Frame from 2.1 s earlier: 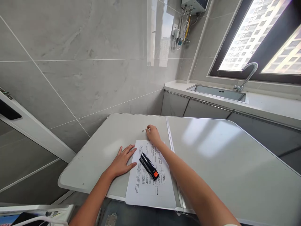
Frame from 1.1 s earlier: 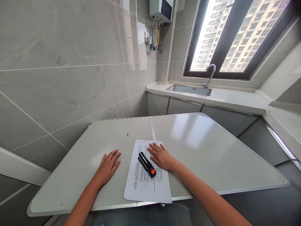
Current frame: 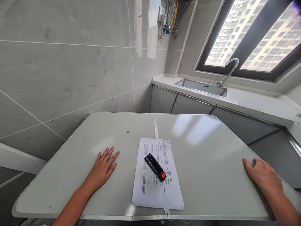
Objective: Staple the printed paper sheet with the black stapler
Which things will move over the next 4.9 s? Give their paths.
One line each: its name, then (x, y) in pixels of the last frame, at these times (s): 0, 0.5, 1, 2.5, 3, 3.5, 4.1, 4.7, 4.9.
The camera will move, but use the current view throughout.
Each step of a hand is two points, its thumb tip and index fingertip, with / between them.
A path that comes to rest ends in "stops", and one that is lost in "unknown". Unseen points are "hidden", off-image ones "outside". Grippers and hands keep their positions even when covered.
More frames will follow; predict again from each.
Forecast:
black stapler with orange button: (155, 167) (155, 167) (155, 167) (150, 171) (150, 168) (152, 161) (144, 159) (150, 163) (150, 165)

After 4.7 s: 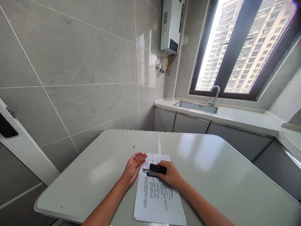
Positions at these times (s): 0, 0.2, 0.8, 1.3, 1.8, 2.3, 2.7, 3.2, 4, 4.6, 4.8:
black stapler with orange button: (157, 170) (157, 170) (154, 169) (159, 171) (159, 171) (159, 171) (157, 171) (157, 170) (158, 170) (156, 175) (155, 176)
small strip of staples: (134, 147) (134, 147) (134, 147) (134, 147) (136, 152) (139, 160) (142, 166) (144, 168) hidden hidden hidden
left hand: (141, 156)/(142, 154) (144, 161)/(145, 157) (146, 165)/(149, 161) (131, 148)/(132, 144) (133, 154)/(135, 157) (144, 162)/(145, 164) (148, 168)/(148, 167) (149, 172)/(149, 168) (147, 173)/(149, 171) (148, 174)/(147, 170) (148, 175)/(146, 172)
right hand: (158, 174)/(157, 170) (155, 172)/(153, 166) (150, 175)/(144, 168) (177, 154)/(178, 155) (177, 155)/(174, 152) (162, 165)/(162, 164) (157, 175)/(157, 170) (158, 175)/(159, 172) (158, 174)/(159, 171) (155, 178)/(156, 174) (154, 180)/(154, 174)

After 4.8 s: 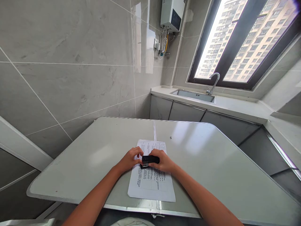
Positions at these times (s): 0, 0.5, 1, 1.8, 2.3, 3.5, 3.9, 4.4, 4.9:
black stapler with orange button: (150, 161) (166, 142) (173, 149) (168, 147) (167, 147) (144, 155) (162, 162) (126, 165) (126, 165)
printed paper sheet: (151, 171) (152, 170) (152, 169) (151, 170) (151, 169) (150, 170) (174, 175) (178, 177) (178, 177)
left hand: (143, 160)/(142, 158) (142, 159)/(145, 154) (142, 159)/(144, 154) (142, 160)/(144, 154) (142, 160)/(144, 154) (133, 148)/(138, 149) (132, 148)/(137, 149) (130, 148)/(134, 149) (130, 150)/(133, 149)
right hand: (149, 165)/(149, 159) (166, 145)/(168, 144) (172, 152)/(172, 150) (168, 148)/(164, 146) (168, 149)/(163, 146) (150, 156)/(151, 155) (168, 162)/(169, 161) (175, 144)/(177, 147) (169, 144)/(168, 141)

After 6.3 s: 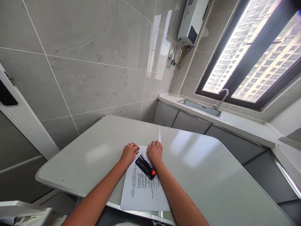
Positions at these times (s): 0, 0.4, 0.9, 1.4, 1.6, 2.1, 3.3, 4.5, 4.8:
black stapler with orange button: (146, 167) (146, 167) (146, 167) (146, 167) (146, 167) (146, 167) (146, 167) (166, 158) (164, 158)
printed paper sheet: (145, 180) (139, 179) (136, 177) (136, 175) (136, 175) (136, 174) (164, 177) (162, 177) (162, 177)
left hand: (137, 152)/(140, 150) (135, 151)/(139, 149) (129, 145)/(131, 144) (131, 146)/(133, 146) (131, 145)/(132, 145) (131, 144)/(132, 141) (145, 166)/(149, 162) (147, 162)/(148, 159) (147, 162)/(148, 159)
right hand: (150, 146)/(152, 143) (140, 141)/(140, 137) (154, 153)/(153, 155) (152, 152)/(152, 149) (152, 153)/(153, 151) (150, 164)/(149, 163) (169, 159)/(171, 161) (168, 160)/(163, 156) (167, 158)/(164, 156)

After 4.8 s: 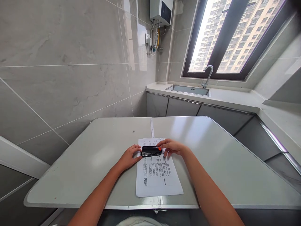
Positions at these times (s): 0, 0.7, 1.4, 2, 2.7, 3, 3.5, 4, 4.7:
black stapler with orange button: (151, 151) (150, 151) (143, 147) (150, 150) (147, 150) (154, 152) (154, 152) (154, 152) (150, 152)
small strip of staples: (134, 131) (134, 131) (134, 131) (134, 131) (134, 131) (134, 131) (134, 131) (135, 138) (138, 150)
left hand: (142, 157)/(143, 154) (142, 158)/(143, 153) (133, 143)/(138, 143) (132, 142)/(134, 142) (137, 147)/(138, 140) (141, 153)/(141, 144) (132, 137)/(133, 137) (132, 138)/(133, 140) (138, 150)/(137, 148)
right hand: (160, 149)/(158, 147) (151, 156)/(149, 150) (145, 150)/(140, 150) (153, 154)/(151, 151) (142, 151)/(136, 147) (141, 153)/(135, 154) (171, 135)/(169, 135) (169, 136)/(166, 133) (150, 155)/(147, 146)

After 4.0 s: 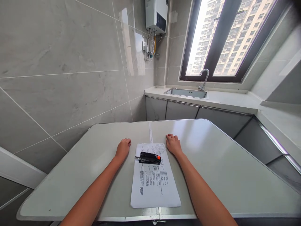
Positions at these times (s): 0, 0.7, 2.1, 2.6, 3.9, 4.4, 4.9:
black stapler with orange button: (150, 158) (147, 157) (147, 157) (146, 156) (144, 157) (144, 152) (145, 153)
small strip of staples: (133, 143) (135, 155) hidden hidden hidden hidden hidden
left hand: (130, 143)/(132, 145) (136, 155)/(134, 153) (139, 159)/(141, 153) (140, 159)/(140, 156) (137, 162)/(136, 157) (137, 158)/(137, 156) (137, 157)/(143, 151)
right hand: (168, 140)/(165, 137) (148, 161)/(145, 151) (148, 161)/(147, 158) (148, 162)/(146, 158) (146, 166)/(143, 164) (146, 163)/(143, 160) (148, 163)/(144, 159)

